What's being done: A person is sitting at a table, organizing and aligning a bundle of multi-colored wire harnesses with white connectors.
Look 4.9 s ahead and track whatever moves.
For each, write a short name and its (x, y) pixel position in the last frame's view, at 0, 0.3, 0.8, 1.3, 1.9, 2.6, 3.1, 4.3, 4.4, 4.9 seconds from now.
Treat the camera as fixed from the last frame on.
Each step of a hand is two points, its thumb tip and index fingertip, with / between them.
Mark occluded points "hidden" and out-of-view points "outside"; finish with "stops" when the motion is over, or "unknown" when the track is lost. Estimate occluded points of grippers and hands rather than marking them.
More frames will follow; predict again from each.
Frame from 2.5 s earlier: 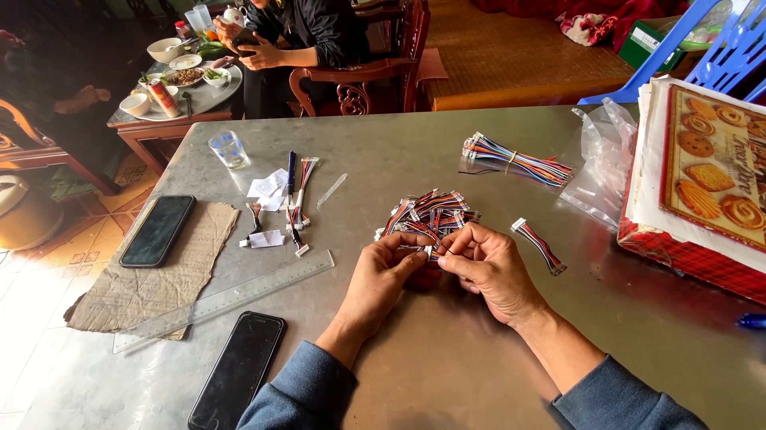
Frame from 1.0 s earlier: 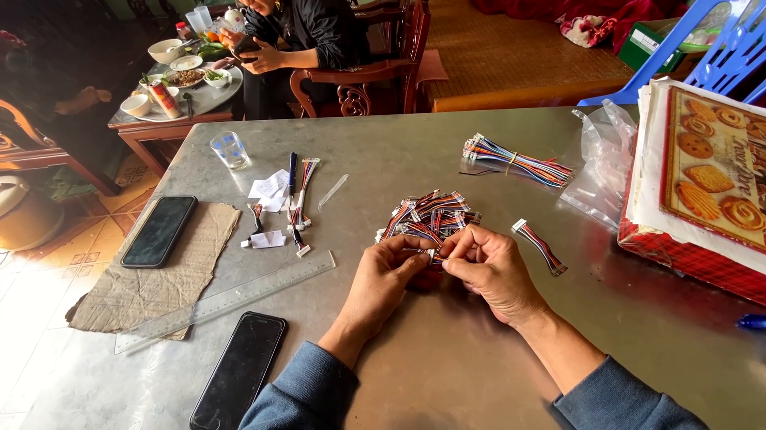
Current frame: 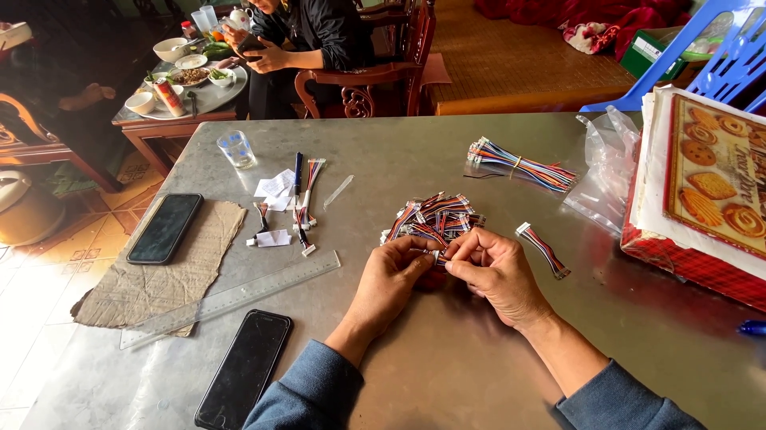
multi-colored wire harness with white connectors: (437, 258) (438, 258) (443, 248) (543, 258) stops
multi-colored wire harness with white connectors: hidden hidden hidden hidden (451, 230) (460, 237) (449, 246) (460, 242) (459, 242) (455, 246)
left hand: (433, 258)/(441, 247) (433, 259)/(442, 247) (432, 259)/(437, 234) (390, 255)/(401, 239) (420, 261)/(424, 249) (434, 258)/(439, 249) (428, 263)/(431, 262) (438, 258)/(434, 246) (437, 256)/(436, 246) (429, 253)/(429, 249)
right hand: (449, 267)/(456, 266) (448, 270)/(455, 267) (469, 254)/(472, 243) (462, 253)/(469, 239) (464, 240)/(461, 231) (452, 250)/(450, 249) (441, 252)/(443, 250) (447, 252)/(450, 249) (447, 253)/(451, 251) (450, 256)/(453, 257)

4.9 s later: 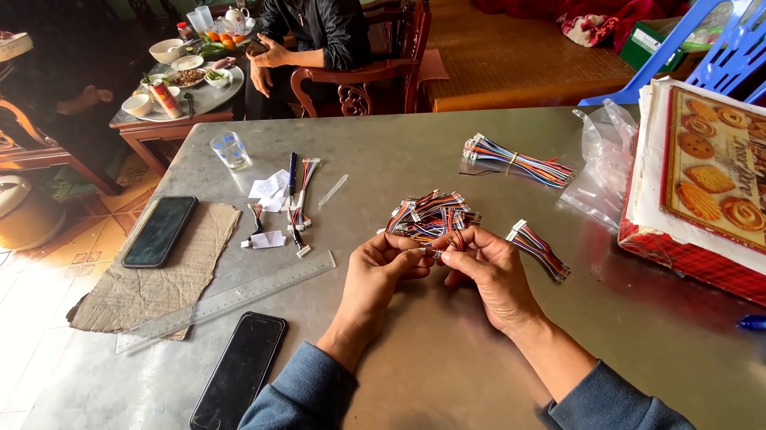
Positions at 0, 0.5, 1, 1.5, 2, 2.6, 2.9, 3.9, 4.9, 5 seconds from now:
left hand: (422, 252)/(422, 248) (424, 248)/(429, 228) (423, 249)/(431, 240) (421, 248)/(428, 242) (429, 259)/(436, 242) (429, 260)/(438, 240) (432, 255)/(436, 248) (427, 261)/(435, 240) (433, 253)/(436, 251) (432, 254)/(436, 249)
right hand: (443, 255)/(446, 256) (437, 260)/(443, 259) (434, 264)/(439, 262) (436, 259)/(438, 260) (440, 258)/(447, 256) (438, 262)/(443, 258) (434, 266)/(437, 258) (441, 265)/(448, 261) (432, 266)/(438, 256) (434, 263)/(443, 256)

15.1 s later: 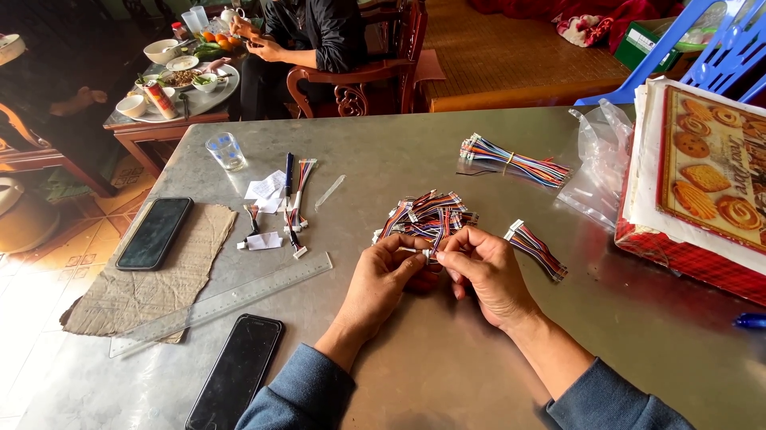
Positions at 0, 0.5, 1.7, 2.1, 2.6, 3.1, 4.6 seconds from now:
multi-colored wire harness with white connectors: (432, 256) (431, 257) (525, 269) stops
left hand: (424, 257)/(430, 248) (424, 258)/(432, 247) (401, 235)/(406, 252) (405, 243)/(408, 249) (408, 245)/(412, 244) (422, 257)/(427, 261) (417, 253)/(418, 248)
right hand: (437, 255)/(445, 258) (440, 265)/(444, 266) (424, 245)/(453, 245) (449, 241)/(460, 241) (426, 253)/(425, 254) (429, 240)/(434, 253) (442, 247)/(441, 239)

